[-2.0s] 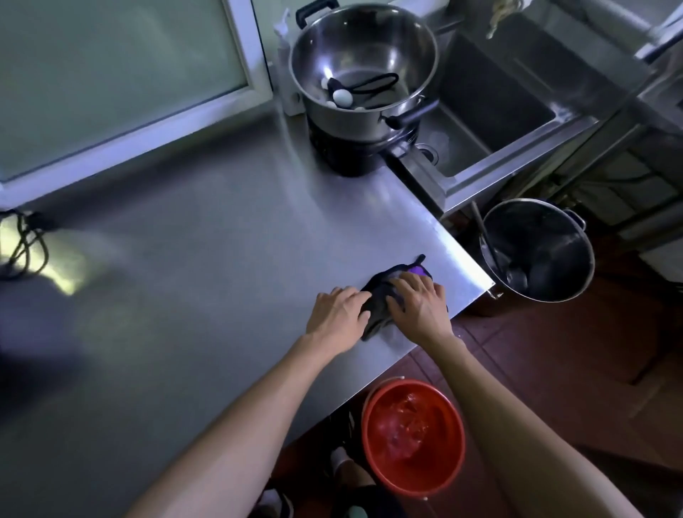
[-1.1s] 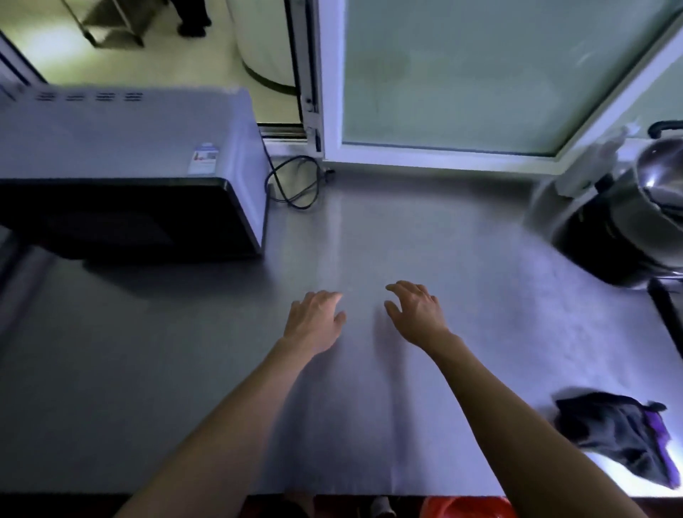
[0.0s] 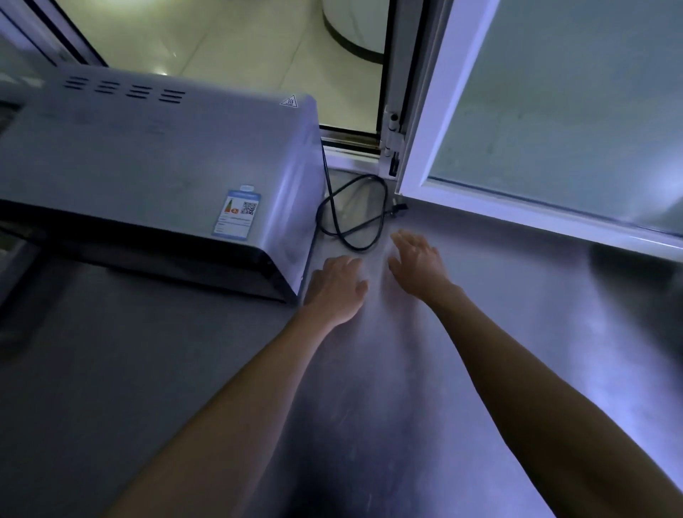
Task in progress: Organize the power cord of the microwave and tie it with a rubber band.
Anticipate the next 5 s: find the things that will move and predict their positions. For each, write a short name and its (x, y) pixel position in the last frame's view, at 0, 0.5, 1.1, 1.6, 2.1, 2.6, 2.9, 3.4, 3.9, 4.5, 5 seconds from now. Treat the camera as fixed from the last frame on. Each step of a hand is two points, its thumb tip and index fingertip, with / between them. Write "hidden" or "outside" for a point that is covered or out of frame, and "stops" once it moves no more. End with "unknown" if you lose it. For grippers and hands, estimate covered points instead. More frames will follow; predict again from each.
black microwave power cord: (353, 211) (353, 211) (361, 222) (366, 260) (353, 299) (308, 330) (270, 340) (271, 325) (346, 340) (426, 292) (457, 250)
left hand: (366, 276)/(358, 258) (370, 270)/(364, 247) (358, 285)/(352, 263) (354, 323)/(342, 294) (331, 351)/(340, 352) (268, 410)/(275, 417) (202, 424)/(217, 411) (163, 375)/(173, 377) (270, 372)/(275, 381) (375, 324)/(395, 270) (382, 257)/(369, 265)
right hand: (395, 258)/(395, 235) (393, 235)/(387, 209) (395, 253)/(391, 253) (410, 331)/(407, 336) (377, 422)/(375, 416) (386, 353)/(412, 305) (336, 336)/(360, 282) (333, 329)/(331, 326) (415, 400)/(398, 387) (557, 376)/(522, 387) outside/(642, 321)

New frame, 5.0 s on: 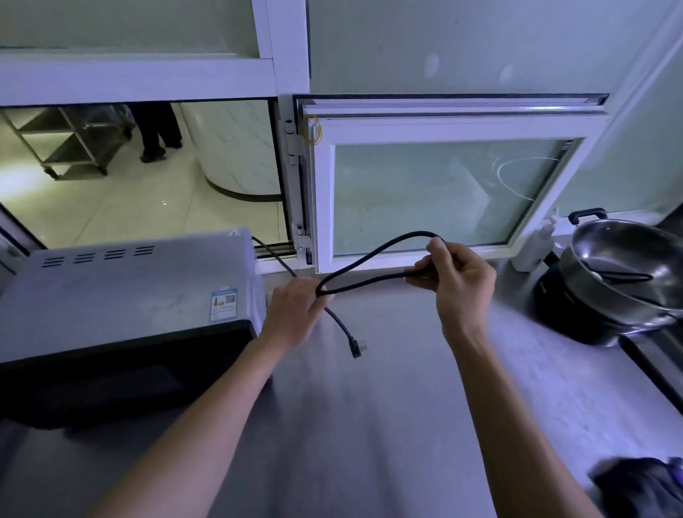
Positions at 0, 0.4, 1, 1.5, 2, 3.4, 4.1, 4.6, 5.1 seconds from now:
black microwave power cord: (363, 272) (341, 264) (315, 270) (316, 264) (308, 254) (300, 255) (305, 260) (305, 260) (279, 237)
left hand: (328, 289)/(322, 300) (312, 276)/(307, 287) (304, 273)/(306, 279) (308, 272)/(303, 254) (309, 276)/(303, 255) (303, 270)/(293, 282) (309, 279)/(303, 284) (304, 274)/(302, 280) (283, 249)/(273, 269)
right hand: (435, 243)/(424, 256) (412, 269)/(421, 259) (330, 274)/(333, 275) (333, 259)/(334, 271) (322, 244)/(318, 260) (317, 238)/(323, 228) (318, 243)/(328, 235) (320, 242)/(327, 243) (297, 209)/(301, 201)

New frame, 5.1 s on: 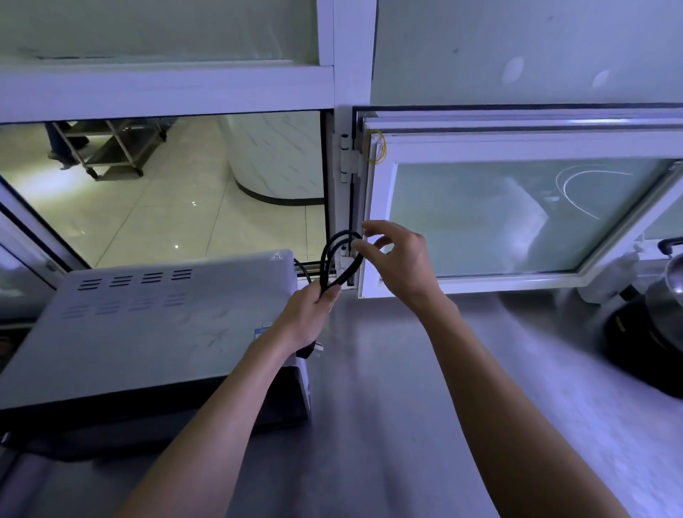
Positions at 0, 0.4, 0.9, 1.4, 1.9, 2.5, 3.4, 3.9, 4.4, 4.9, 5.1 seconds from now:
black microwave power cord: (333, 271) (325, 241) (323, 230) (321, 239) (341, 272) (340, 280) stops
yellow rubber band: (378, 147) (378, 147) (372, 147) (371, 149) (405, 260) (411, 268) (413, 262) (416, 263) (411, 265) (412, 267) (407, 270)
left hand: (335, 284)/(325, 306) (330, 252)/(324, 277) (329, 244)/(322, 267) (327, 252)/(321, 280) (345, 284)/(335, 305) (344, 292)/(334, 312) stops
right hand: (356, 241)/(360, 231) (376, 174)/(382, 164) (381, 146)/(373, 154) (379, 148)/(376, 159) (411, 256)/(408, 263) (415, 265)/(407, 266) (412, 274)/(412, 258) (412, 277)/(419, 251) (406, 277)/(410, 256) (405, 267)/(411, 251) (413, 262)/(406, 255)

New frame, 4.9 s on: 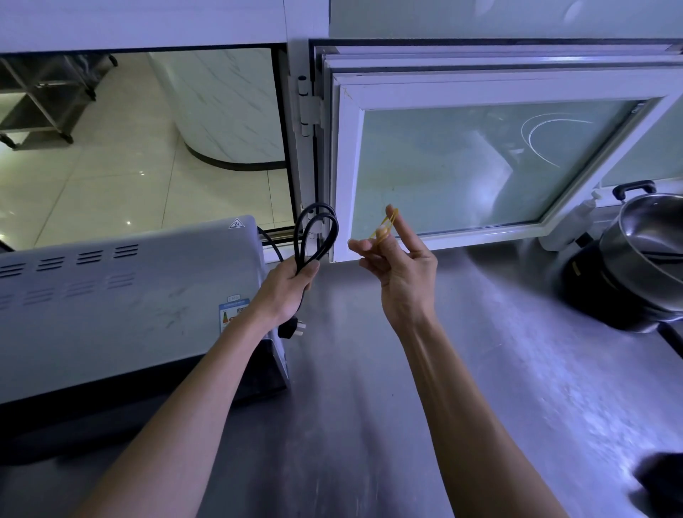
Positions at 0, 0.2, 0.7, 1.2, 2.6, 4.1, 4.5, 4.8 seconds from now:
black microwave power cord: (309, 247) (310, 247) (316, 253) (327, 260) (300, 242) (299, 241) (305, 249) (319, 260)
yellow rubber band: (386, 224) (381, 228) (354, 232) (334, 236) (317, 271) (316, 280) (298, 262) (310, 270)
left hand: (314, 259)/(306, 281) (315, 259)/(309, 282) (319, 265)/(307, 286) (325, 273)/(330, 276) (303, 256)/(296, 275) (304, 254)/(305, 269) (309, 262)/(312, 274) (319, 268)/(325, 261)
right hand: (378, 226)/(384, 208) (387, 219)/(379, 212) (337, 245)/(352, 214) (325, 251)/(340, 218) (351, 302)/(343, 309) (351, 266)/(333, 247) (374, 250)/(347, 254) (361, 239)/(338, 249)

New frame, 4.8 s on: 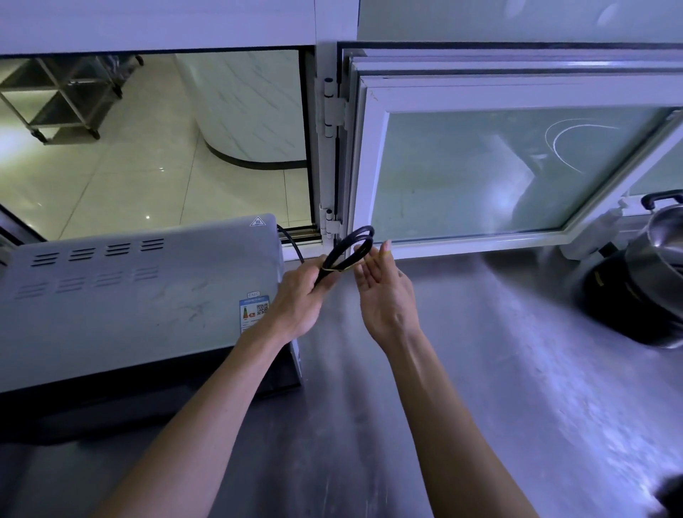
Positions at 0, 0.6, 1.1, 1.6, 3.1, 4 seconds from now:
black microwave power cord: (338, 261) (352, 283) (356, 288) (356, 289) (348, 323) (332, 325)
yellow rubber band: (330, 270) (364, 280) (364, 285) (351, 290) hidden (332, 325)
left hand: (339, 268)/(344, 262) (345, 287)/(343, 294) (348, 290)/(344, 298) (351, 291)/(341, 301) (341, 336)/(338, 312) (348, 366)/(336, 349)
right hand: (382, 241)/(358, 250) (364, 254)/(364, 266) (371, 269)/(373, 286) (367, 287)/(374, 293) (369, 322)/(368, 314) (360, 346)/(357, 333)

